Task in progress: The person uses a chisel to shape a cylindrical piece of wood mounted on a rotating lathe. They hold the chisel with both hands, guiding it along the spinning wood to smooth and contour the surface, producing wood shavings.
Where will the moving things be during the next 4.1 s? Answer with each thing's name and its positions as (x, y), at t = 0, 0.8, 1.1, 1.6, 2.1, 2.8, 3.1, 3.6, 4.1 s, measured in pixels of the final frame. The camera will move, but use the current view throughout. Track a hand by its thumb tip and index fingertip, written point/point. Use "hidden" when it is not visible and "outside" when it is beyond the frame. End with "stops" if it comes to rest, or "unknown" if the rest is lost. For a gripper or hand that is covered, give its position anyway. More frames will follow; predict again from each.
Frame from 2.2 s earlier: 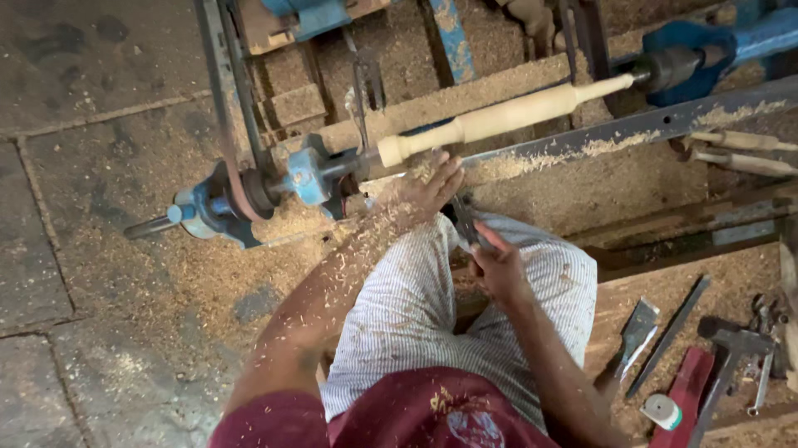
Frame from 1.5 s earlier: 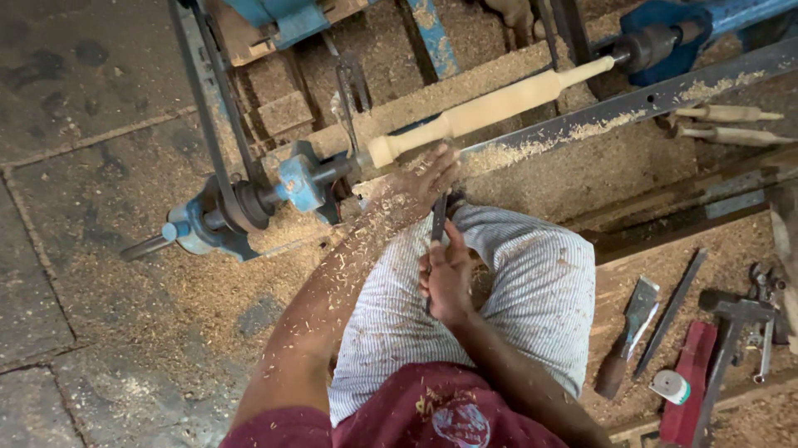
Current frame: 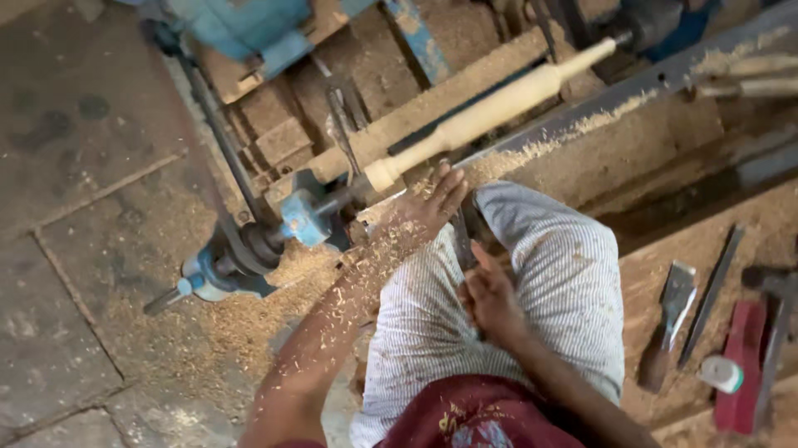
long dark metal chisel: (461, 236) (449, 239) (452, 239) (453, 240) (452, 241) (457, 230) (462, 229) (462, 229) (439, 245)
left hand: (443, 203)/(456, 178) (444, 209)/(464, 178) (445, 209)/(463, 178) (438, 208)/(467, 181) (440, 209)/(457, 182) (437, 212)/(444, 174) (379, 192)/(417, 170) (433, 205)/(441, 174) (436, 206)/(449, 177)
right hand: (472, 275)/(474, 244) (443, 275)/(460, 242) (447, 276)/(462, 241) (448, 273)/(462, 240) (449, 275)/(461, 241) (464, 270)/(469, 235) (475, 265)/(471, 226) (482, 266)/(478, 232) (433, 270)/(447, 237)

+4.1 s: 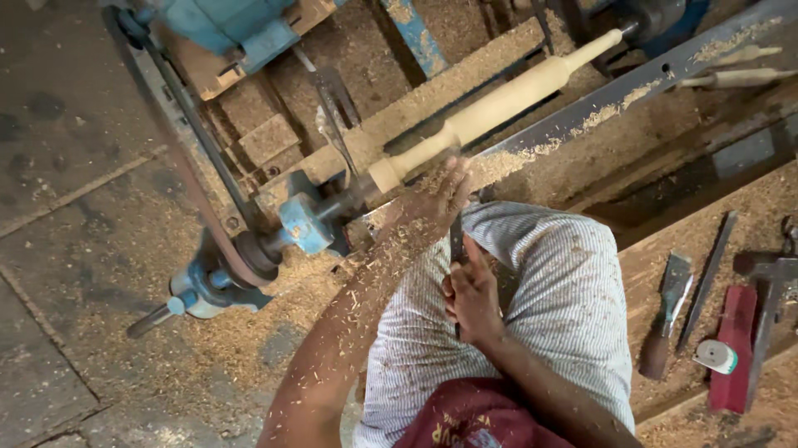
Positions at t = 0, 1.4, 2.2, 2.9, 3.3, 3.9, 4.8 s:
long dark metal chisel: (456, 243) (448, 242) (466, 237) (483, 217) (471, 230) (462, 233) (464, 233)
left hand: (451, 203)/(463, 174) (466, 202)/(463, 168) (452, 204)/(467, 179) (449, 207)/(450, 174) (403, 193)/(422, 167) (391, 196)/(414, 169) (412, 199)/(410, 172)
right hand: (453, 268)/(463, 235) (443, 269)/(460, 235) (470, 267)/(477, 232) (508, 243)/(494, 214) (490, 260)/(486, 229) (474, 268)/(470, 236) (480, 266)/(473, 236)

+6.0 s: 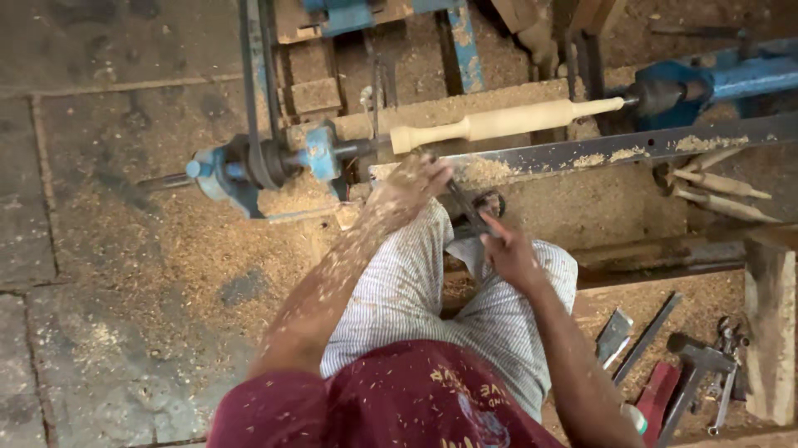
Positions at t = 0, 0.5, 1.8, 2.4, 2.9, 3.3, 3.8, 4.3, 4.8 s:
long dark metal chisel: (468, 209) (427, 259) (450, 214) (452, 212) (449, 220) (440, 221) (444, 221) (442, 212) (438, 218)
left hand: (411, 184)/(402, 164) (381, 285)/(381, 248) (427, 184)/(434, 165) (425, 187)/(434, 166) stops
right hand: (487, 236)/(485, 213) (449, 280)/(444, 256) (465, 246)/(463, 222) (467, 241)/(463, 217) (460, 247)/(458, 223) (446, 248)/(448, 223) stops

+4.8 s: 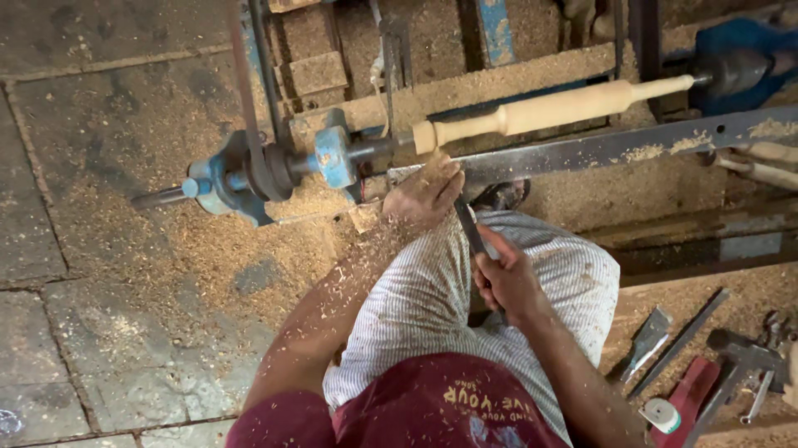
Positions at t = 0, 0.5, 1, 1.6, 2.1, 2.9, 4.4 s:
long dark metal chisel: (469, 227) (472, 227) (469, 223) (544, 222) (469, 225) (479, 221) (481, 219)
left hand: (449, 194)/(459, 173) (446, 202)/(459, 175) (446, 190)/(458, 171) (539, 250)/(527, 261) (461, 192)/(477, 173) (475, 209)/(465, 163) (460, 185)/(466, 172)
right hand: (481, 256)/(479, 228) (484, 258)/(483, 228) (482, 252)/(479, 224) (543, 266)/(542, 252) (472, 258)/(477, 230) (492, 258)/(490, 228) (493, 249)/(490, 220)

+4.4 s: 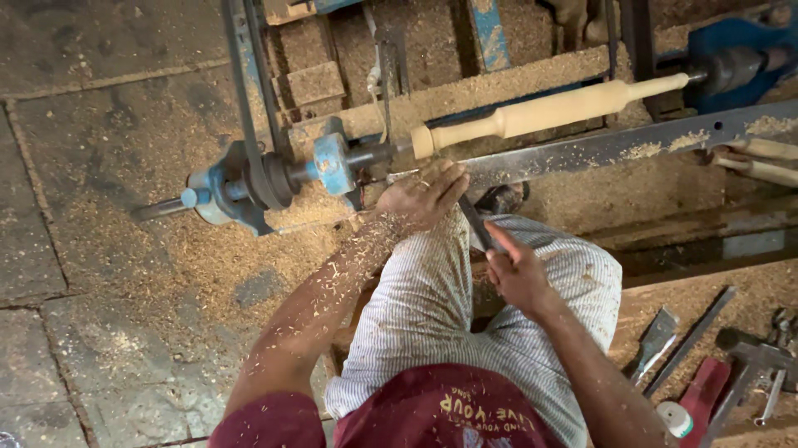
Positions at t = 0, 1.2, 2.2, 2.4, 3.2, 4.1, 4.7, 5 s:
long dark metal chisel: (475, 223) (476, 227) (474, 222) (481, 215) (567, 208) (469, 228) (469, 235) (464, 238)
left hand: (453, 189)/(459, 176) (449, 196)/(457, 178) (450, 189)/(454, 170) (455, 191)/(453, 171) (546, 235)/(536, 240) (461, 190)/(460, 179) (456, 195)/(462, 180) (442, 209)/(465, 181)
right hand: (488, 253)/(485, 223) (493, 265)/(488, 234) (495, 257)/(490, 231) (501, 241)/(495, 220) (557, 252)/(554, 227) (475, 265)/(479, 231) (478, 266)/(478, 235) (469, 269)/(471, 236)

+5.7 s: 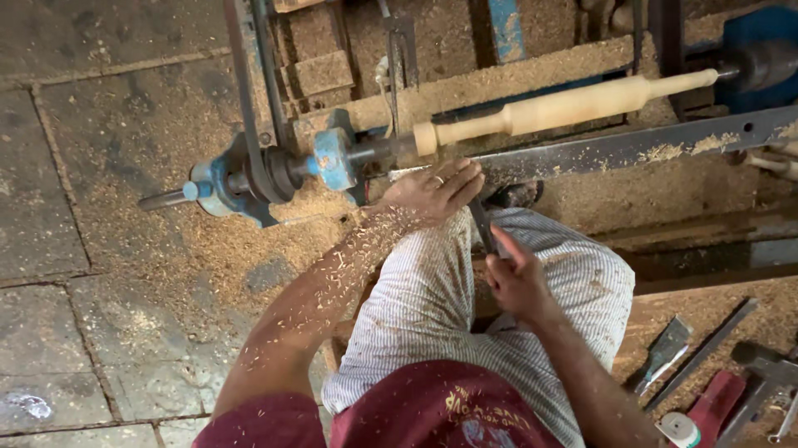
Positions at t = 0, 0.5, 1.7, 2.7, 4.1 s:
left hand: (472, 185)/(479, 172) (470, 183)/(481, 170) (463, 186)/(481, 170) (466, 199)/(491, 173) (473, 189)/(498, 167)

